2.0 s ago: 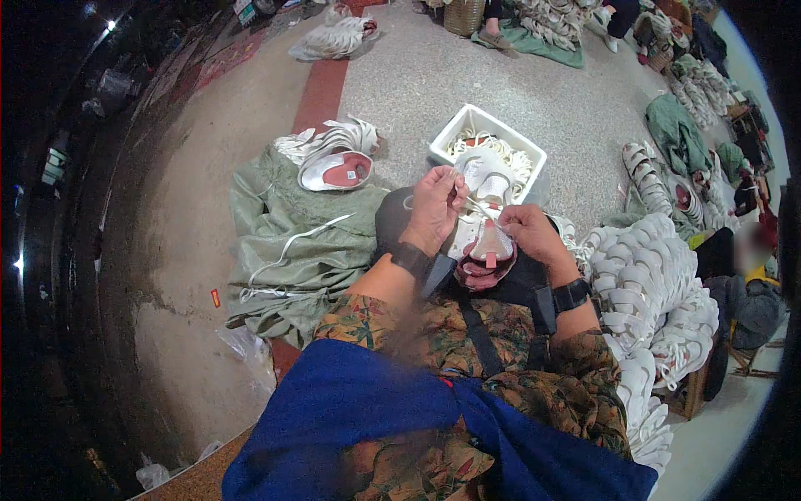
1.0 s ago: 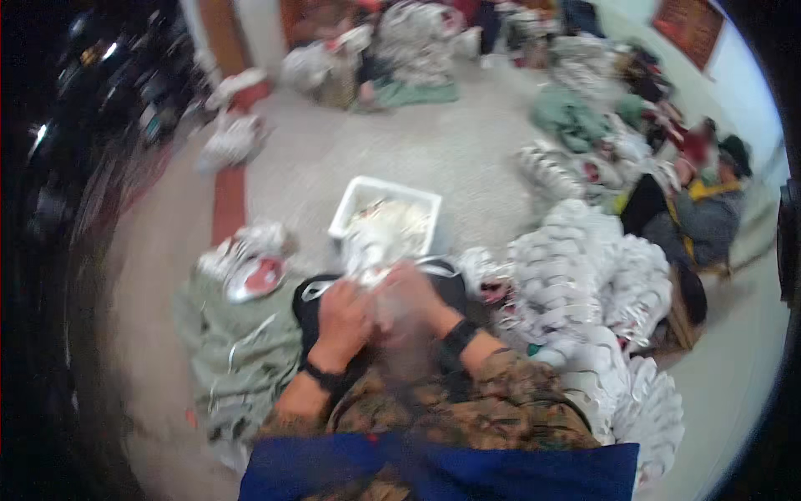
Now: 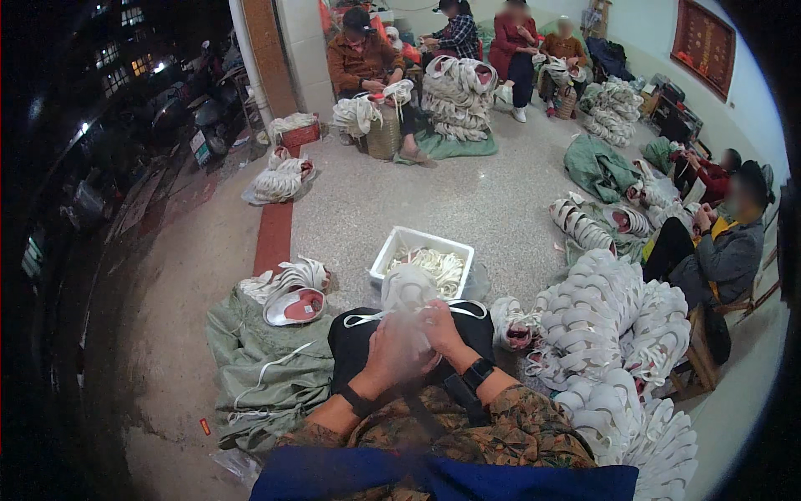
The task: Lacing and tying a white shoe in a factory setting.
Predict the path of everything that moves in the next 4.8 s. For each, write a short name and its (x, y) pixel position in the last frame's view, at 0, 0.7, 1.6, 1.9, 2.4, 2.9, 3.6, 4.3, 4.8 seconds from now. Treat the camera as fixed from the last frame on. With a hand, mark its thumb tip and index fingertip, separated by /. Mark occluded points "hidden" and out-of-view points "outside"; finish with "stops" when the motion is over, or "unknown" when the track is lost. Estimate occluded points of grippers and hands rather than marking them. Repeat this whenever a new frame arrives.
white shoelace: (403, 312) (412, 306) (410, 311) (410, 311) (410, 312) (409, 310) (413, 325) stops
left hand: (406, 352)/(410, 325) (405, 328)/(409, 320) (405, 335)/(403, 329) (407, 336)/(407, 328) (400, 333)/(399, 323) (407, 330)/(398, 331) (295, 372)/(287, 371) (404, 354)/(387, 345) (389, 322)/(380, 312)
right hand: (416, 323)/(416, 321) (425, 324)/(425, 320) (422, 328)/(424, 324) (418, 326)/(424, 324) (421, 327)/(426, 321) (418, 321)/(423, 319) (518, 325)/(522, 323) (430, 346)/(437, 332) (436, 322)/(435, 318)

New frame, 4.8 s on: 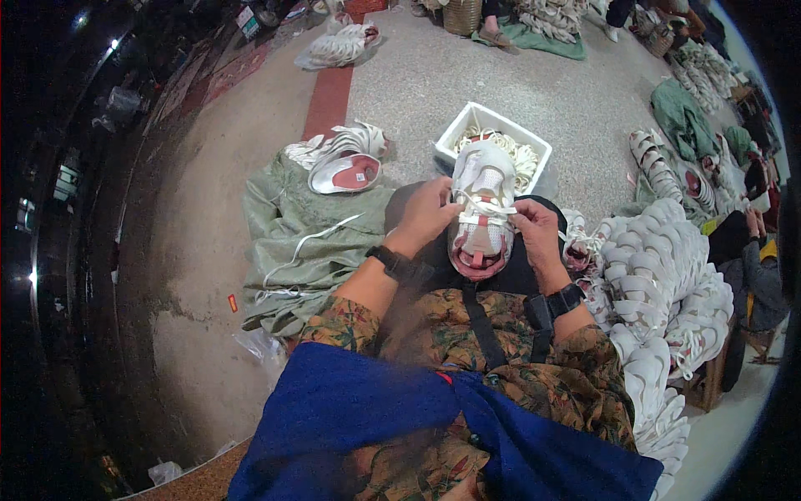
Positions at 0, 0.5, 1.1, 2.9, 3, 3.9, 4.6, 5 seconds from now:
left hand: (458, 206)/(449, 191) (449, 213)/(451, 218) (452, 219)/(437, 196) (361, 224)/(359, 215) (360, 226)/(359, 217) (450, 218)/(446, 216) (468, 222)/(462, 218) (468, 219)/(469, 217)
right hand: (511, 218)/(511, 213) (518, 217)/(516, 212) (521, 244)/(520, 235) (637, 261)/(639, 263) (643, 264)/(644, 266) (520, 215)/(518, 210) (501, 234)/(500, 223) (493, 227)/(492, 217)

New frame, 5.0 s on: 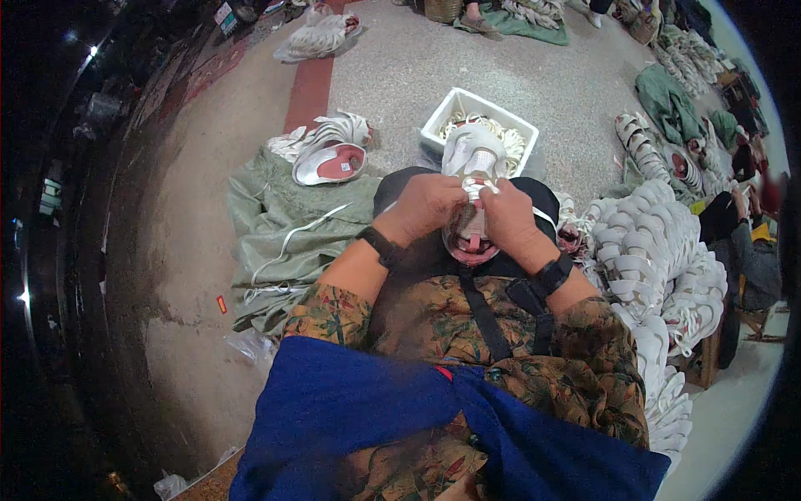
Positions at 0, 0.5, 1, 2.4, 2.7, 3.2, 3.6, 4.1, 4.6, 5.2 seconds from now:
left hand: (461, 203)/(462, 200) (424, 219)/(425, 218) (302, 238)/(301, 240) (450, 190)/(446, 195) (447, 192)/(444, 199) (448, 194)/(448, 197) (455, 202)/(449, 208) (455, 205)/(446, 209) (457, 221)/(450, 211) (450, 212)/(447, 210)
right hand: (486, 210)/(485, 200) (520, 228)/(511, 219) (600, 237)/(597, 236) (503, 206)/(515, 215) (496, 207)/(507, 211) (498, 221)/(504, 220) (479, 228)/(482, 224) (478, 224)/(470, 209) (473, 219)/(472, 214) (463, 217)/(466, 214)

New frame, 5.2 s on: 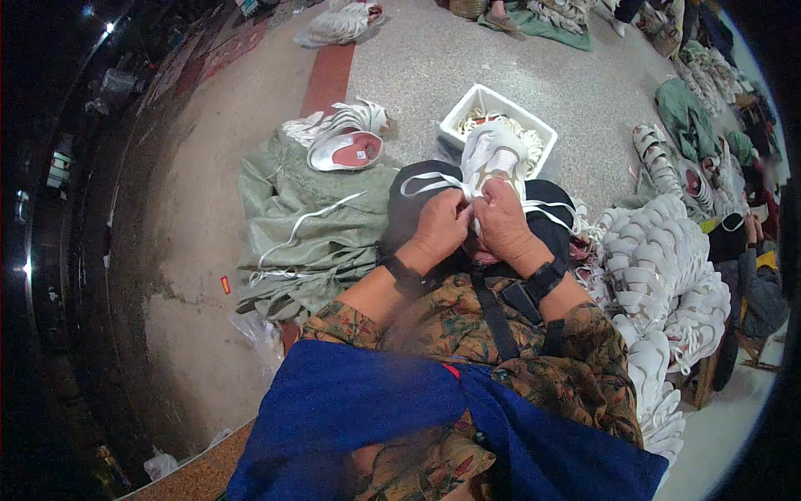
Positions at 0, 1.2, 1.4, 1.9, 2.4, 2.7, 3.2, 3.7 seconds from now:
white shoelace: (482, 187) (509, 202) (507, 197) (493, 230) (497, 217) (503, 186) (508, 190) (503, 192)
left hand: (468, 209)/(465, 207) (496, 240)/(495, 238) (506, 222)/(505, 220) (442, 240)/(441, 241) (447, 234)/(446, 219) (468, 224)/(472, 196) (473, 217)/(478, 198) (457, 214)/(456, 185)
right hand: (480, 215)/(483, 212) (570, 214)/(563, 220) (566, 210)/(559, 217) (605, 243)/(600, 245) (497, 259)/(517, 240) (513, 223)/(526, 223) (511, 233)/(518, 232) (539, 215)/(545, 210)

